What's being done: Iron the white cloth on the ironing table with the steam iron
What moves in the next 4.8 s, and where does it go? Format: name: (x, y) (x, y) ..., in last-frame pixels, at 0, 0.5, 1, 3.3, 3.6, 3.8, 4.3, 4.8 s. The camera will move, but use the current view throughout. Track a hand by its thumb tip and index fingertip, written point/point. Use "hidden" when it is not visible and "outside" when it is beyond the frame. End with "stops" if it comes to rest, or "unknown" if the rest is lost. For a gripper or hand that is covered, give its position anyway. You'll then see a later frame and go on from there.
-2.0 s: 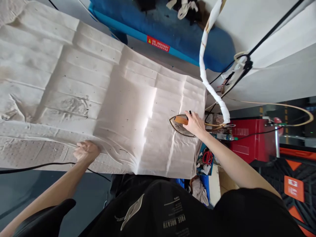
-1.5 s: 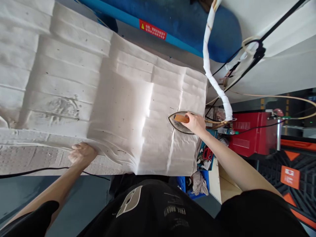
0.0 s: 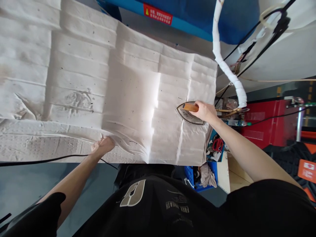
steam iron with wooden handle: (192, 112) (200, 108) (208, 110) (201, 114) (202, 114) (203, 114) (204, 114) (171, 108)
left hand: (113, 143)/(107, 140) (123, 142)/(112, 138) (133, 139)/(122, 138) (143, 128)/(138, 127) unknown
right hand: (190, 111)/(194, 106) (205, 104)/(207, 99) (214, 107)/(211, 100) (200, 112)/(202, 108) (200, 112)/(203, 105) (201, 112)/(204, 104) (204, 109)/(206, 97) (166, 108)/(175, 91)

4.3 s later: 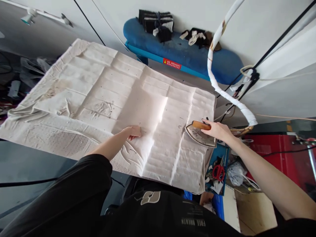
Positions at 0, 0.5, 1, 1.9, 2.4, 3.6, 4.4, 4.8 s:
steam iron with wooden handle: (201, 133) (172, 124) (171, 124) (171, 124) (171, 124) (162, 115) stops
right hand: (201, 129)/(203, 119) (168, 123)/(177, 111) (170, 124)/(172, 124) (170, 124)/(172, 123) (170, 124)/(173, 124) (159, 112)/(170, 101) (158, 111)/(162, 111) (157, 112)/(163, 111)

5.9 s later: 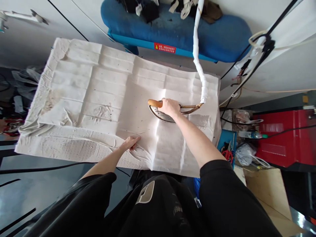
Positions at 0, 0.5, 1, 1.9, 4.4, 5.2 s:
steam iron with wooden handle: (162, 111) (163, 111) (162, 110) (194, 118) (207, 103) (207, 103)
left hand: (140, 137)/(135, 145) (140, 137)/(134, 146) (140, 137)/(134, 146) (141, 137)/(134, 146) (148, 123)/(144, 118) (148, 124)/(142, 118)
right hand: (156, 107)/(163, 104) (157, 106)/(164, 100) (156, 108)/(163, 106) (193, 117)/(200, 101) (207, 101)/(215, 89) (207, 101)/(211, 98)

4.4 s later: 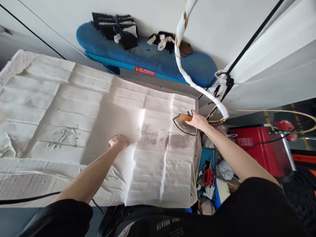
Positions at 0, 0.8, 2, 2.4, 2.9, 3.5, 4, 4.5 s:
right hand: (185, 122)/(192, 110) (186, 122)/(189, 119) stops

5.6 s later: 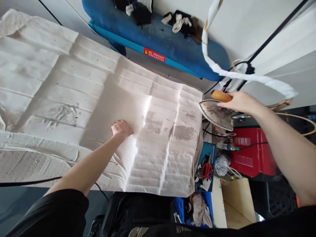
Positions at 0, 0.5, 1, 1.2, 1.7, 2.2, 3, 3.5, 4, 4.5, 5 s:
steam iron with wooden handle: (218, 111) (178, 110) stops
left hand: (128, 132)/(121, 124) (127, 131)/(122, 125) (128, 131)/(121, 124) (129, 131)/(121, 123) (129, 131)/(121, 123) (129, 131)/(121, 123) (130, 131)/(121, 123) (131, 131)/(121, 123) (133, 125)/(131, 121) (171, 112)/(176, 109) (170, 110)/(172, 110)
right hand: (216, 105)/(221, 101) (179, 106)/(182, 97) (177, 108)/(180, 106) (178, 108)/(181, 106) (177, 107)/(182, 106) (178, 107)/(181, 105) (178, 107)/(181, 100) (178, 108)/(181, 105) (177, 107)/(182, 105) (175, 105)/(180, 101) (174, 105)/(178, 100)

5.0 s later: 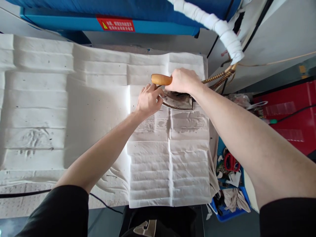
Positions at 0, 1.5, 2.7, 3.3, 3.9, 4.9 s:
steam iron with wooden handle: (174, 94) (173, 95) (198, 96) (199, 96) (132, 92) (131, 95)
left hand: (158, 97)/(162, 96) (100, 115)/(100, 112) (102, 123)/(102, 119) (102, 123)/(104, 118) stops
right hand: (163, 88)/(168, 79) (165, 91)/(172, 84) (197, 90)/(201, 75) (200, 90)/(203, 89) (126, 85)/(133, 84) (121, 90)/(127, 86)

